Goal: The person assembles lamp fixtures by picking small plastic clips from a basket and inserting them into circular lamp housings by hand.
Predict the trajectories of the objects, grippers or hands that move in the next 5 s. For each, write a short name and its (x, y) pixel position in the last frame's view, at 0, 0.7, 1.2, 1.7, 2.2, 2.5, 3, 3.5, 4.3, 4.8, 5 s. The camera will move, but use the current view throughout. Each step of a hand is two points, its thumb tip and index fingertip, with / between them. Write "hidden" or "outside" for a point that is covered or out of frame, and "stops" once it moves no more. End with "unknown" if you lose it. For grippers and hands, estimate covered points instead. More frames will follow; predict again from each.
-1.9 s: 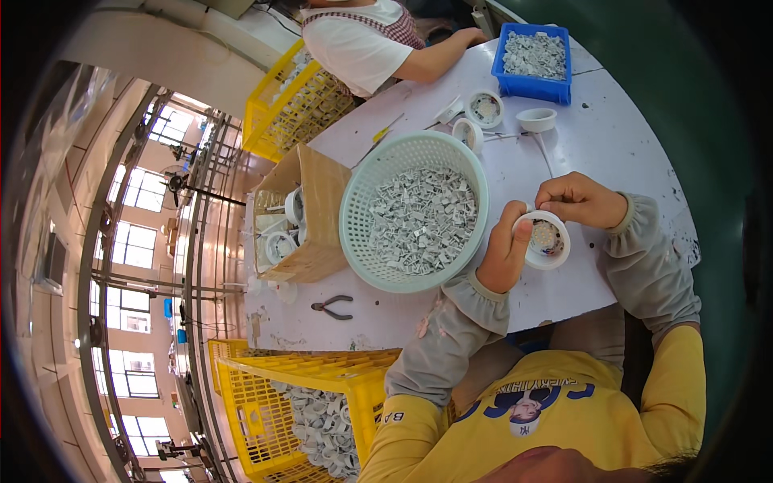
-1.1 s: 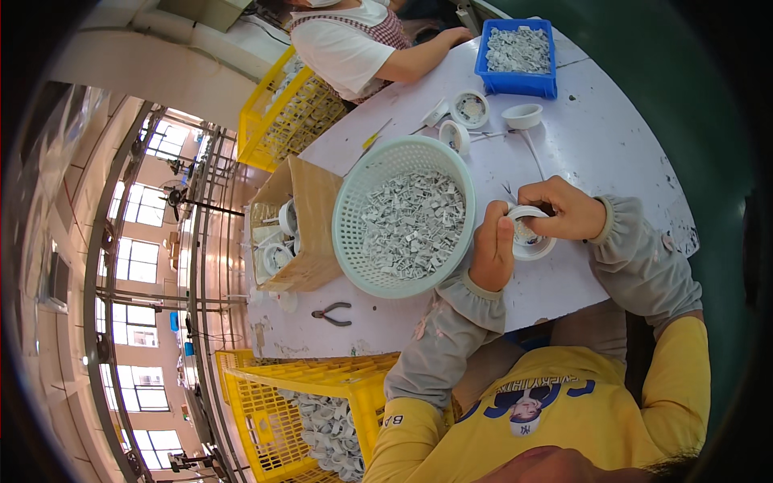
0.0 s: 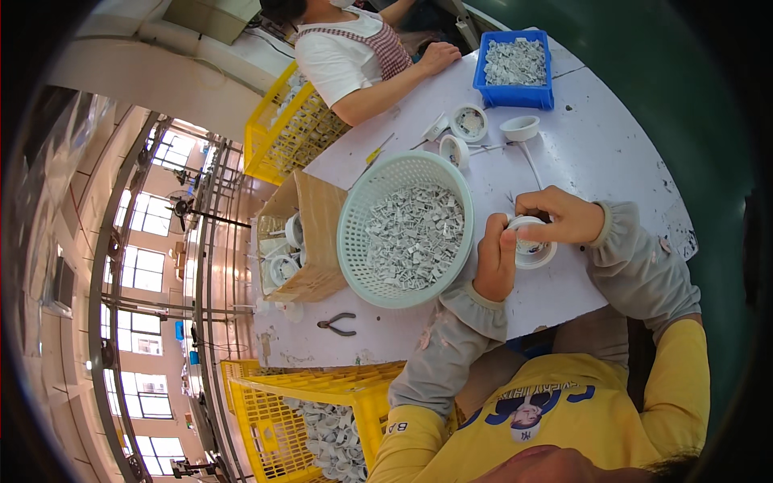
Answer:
small white plastic clip: hidden hidden hidden hidden (421, 227) (463, 226) (522, 206) (524, 206) (524, 211) hidden hidden
left hand: (508, 228)/(514, 228) (520, 219)/(528, 221) (542, 207)/(536, 187) (538, 232)/(534, 211) (529, 220)/(532, 206) (520, 220)/(526, 216) (509, 221)/(516, 228) (507, 223)/(515, 230) (510, 228)/(515, 220) stops
right hand: (528, 230)/(531, 226) (494, 178)/(506, 185) (303, 249)/(321, 245) (434, 244)/(434, 236) (430, 227)/(429, 223) (482, 222)/(476, 216) (530, 203)/(535, 208) (528, 206)/(529, 213) (532, 211)/(529, 220) (532, 232)/(530, 227) (536, 230)/(532, 224)

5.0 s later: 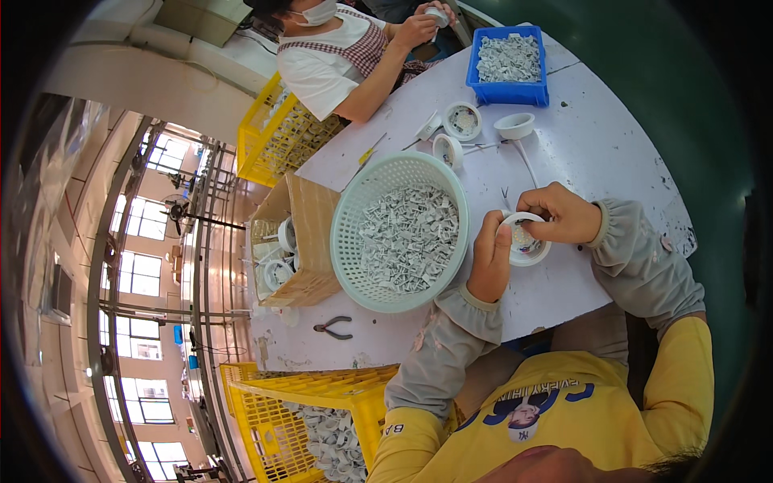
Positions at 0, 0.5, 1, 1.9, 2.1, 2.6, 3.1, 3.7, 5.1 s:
white round lamp housing with wire: (523, 239) (524, 247) (528, 252) (514, 247) (512, 251) (513, 258) (509, 250) (508, 235) hidden
left hand: (504, 224)/(512, 222) (506, 225)/(512, 233) (507, 232)/(514, 240) (484, 232)/(512, 221) (480, 234)/(512, 222) (487, 244)/(516, 212) (489, 229)/(506, 217) (471, 221)/(499, 215) (522, 219)/(530, 227)
right hand: (532, 230)/(527, 224) (532, 237)/(526, 232) (531, 243)/(537, 239) (527, 229)/(508, 214) (526, 239)/(509, 225) (527, 244)/(519, 234) (530, 260)/(521, 234) (542, 242)/(530, 231) (490, 171)/(482, 167)

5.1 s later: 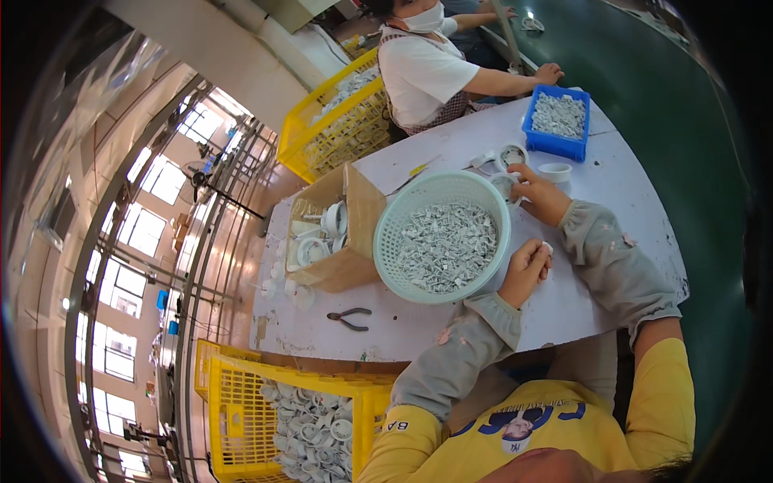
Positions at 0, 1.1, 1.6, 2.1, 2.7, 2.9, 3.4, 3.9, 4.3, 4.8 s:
white round lamp housing with wire: (505, 186) hidden hidden (549, 271) (542, 261) (538, 257) (545, 263) (547, 268) stops
small white plastic clip: hidden hidden hidden (504, 235) (539, 234) (546, 226) (548, 233) (542, 240) (543, 242) hidden
left hand: (547, 248)/(551, 257) (543, 254)/(538, 228) (539, 259)/(540, 234) (544, 252)/(542, 241) (539, 249)/(541, 243) (536, 247)/(536, 242) (545, 252)/(542, 249) (550, 257)/(545, 249) (550, 261)/(546, 256) (548, 261)/(544, 258)
right hand: (525, 205)/(520, 200) (487, 263)/(477, 257) (452, 279)/(447, 273) (513, 242)/(511, 228) (551, 240)/(550, 234) (558, 235)/(558, 228) (559, 240)/(556, 232) (557, 247)/(553, 242) (558, 250)/(552, 244) (559, 257)/(552, 253)

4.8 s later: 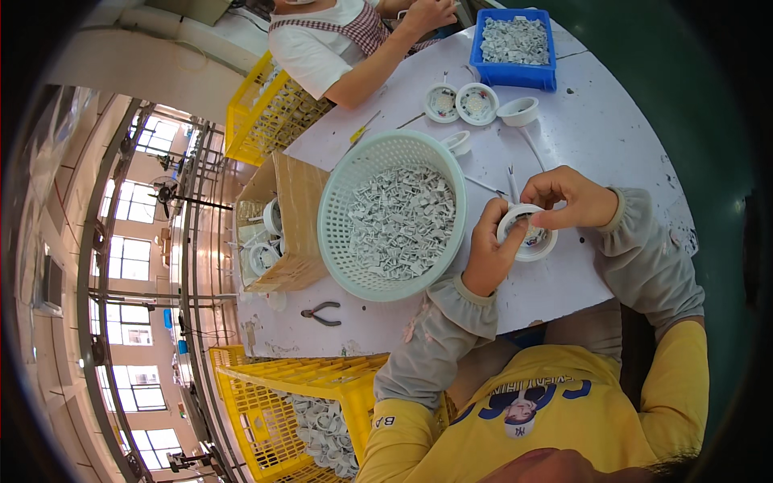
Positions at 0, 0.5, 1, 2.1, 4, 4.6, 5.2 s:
white round lamp housing with wire: (528, 232) (530, 235) (529, 238) (512, 235) hidden hidden hidden
white round lamp housing with wire: (457, 142) (457, 142) (457, 142) (457, 142) (467, 146) (539, 199) hidden
left hand: (525, 223)/(519, 220) (522, 224)/(521, 220) (510, 219)/(515, 226) (483, 220)/(513, 221) (519, 198)/(531, 207) (498, 197)/(505, 190) (541, 214)/(543, 196)
right hand: (537, 221)/(529, 215) (538, 226)/(539, 224) (534, 230)/(540, 229) (526, 221)/(513, 212) (482, 153)/(459, 129) (572, 208)/(564, 201) (438, 253)/(425, 243)

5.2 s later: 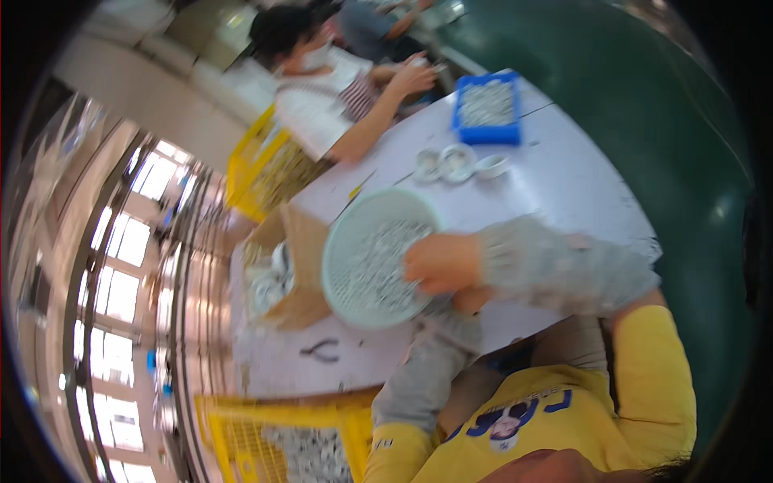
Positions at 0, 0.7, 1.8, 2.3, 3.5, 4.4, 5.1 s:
white round lamp housing with wire: hidden hidden (490, 245) (501, 250) stops
small white plastic clip: hidden hidden (506, 220) (501, 232) (494, 240) hidden hidden
left hand: (518, 256)/(518, 240) (488, 253)/(483, 232) (480, 244)/(481, 242) (494, 248)/(496, 249) (503, 255)/(498, 247) (496, 250)/(494, 256) (484, 243)/(493, 254)
right hand: (432, 286)/(420, 279) (401, 250)/(403, 248) (517, 226)/(514, 214) (513, 233)/(511, 229) (510, 243)/(504, 245) (512, 254)/(512, 253) (508, 255)/(509, 254)

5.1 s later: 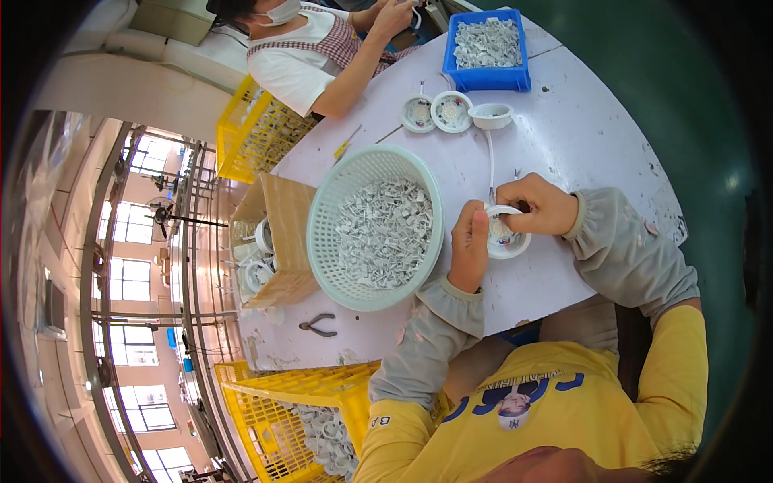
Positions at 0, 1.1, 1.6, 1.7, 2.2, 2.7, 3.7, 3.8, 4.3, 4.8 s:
white round lamp housing with wire: (504, 232) (492, 233) (495, 231) (492, 221) (498, 73) hidden hidden hidden hidden hidden
white round lamp housing with wire: (490, 116) (490, 116) (490, 116) (490, 116) (490, 116) (490, 116) (488, 186) (485, 192) (486, 209) hidden
left hand: (481, 210)/(493, 222) (457, 224)/(499, 214) (460, 216)/(495, 207) (458, 210)/(492, 201) (502, 189)/(522, 197) (506, 191)/(521, 199) (476, 201)/(481, 183) (486, 205)/(479, 185) (487, 205)/(477, 189) (474, 219)/(470, 204)
right hand: (511, 224)/(513, 221) (501, 216)/(486, 209) (511, 221)/(503, 211) (518, 208)/(506, 196) (515, 104)/(503, 112) (333, 430)/(291, 424) (532, 193)/(517, 194) (528, 201)/(513, 202) (520, 204)/(504, 197) (402, 278)/(397, 272)

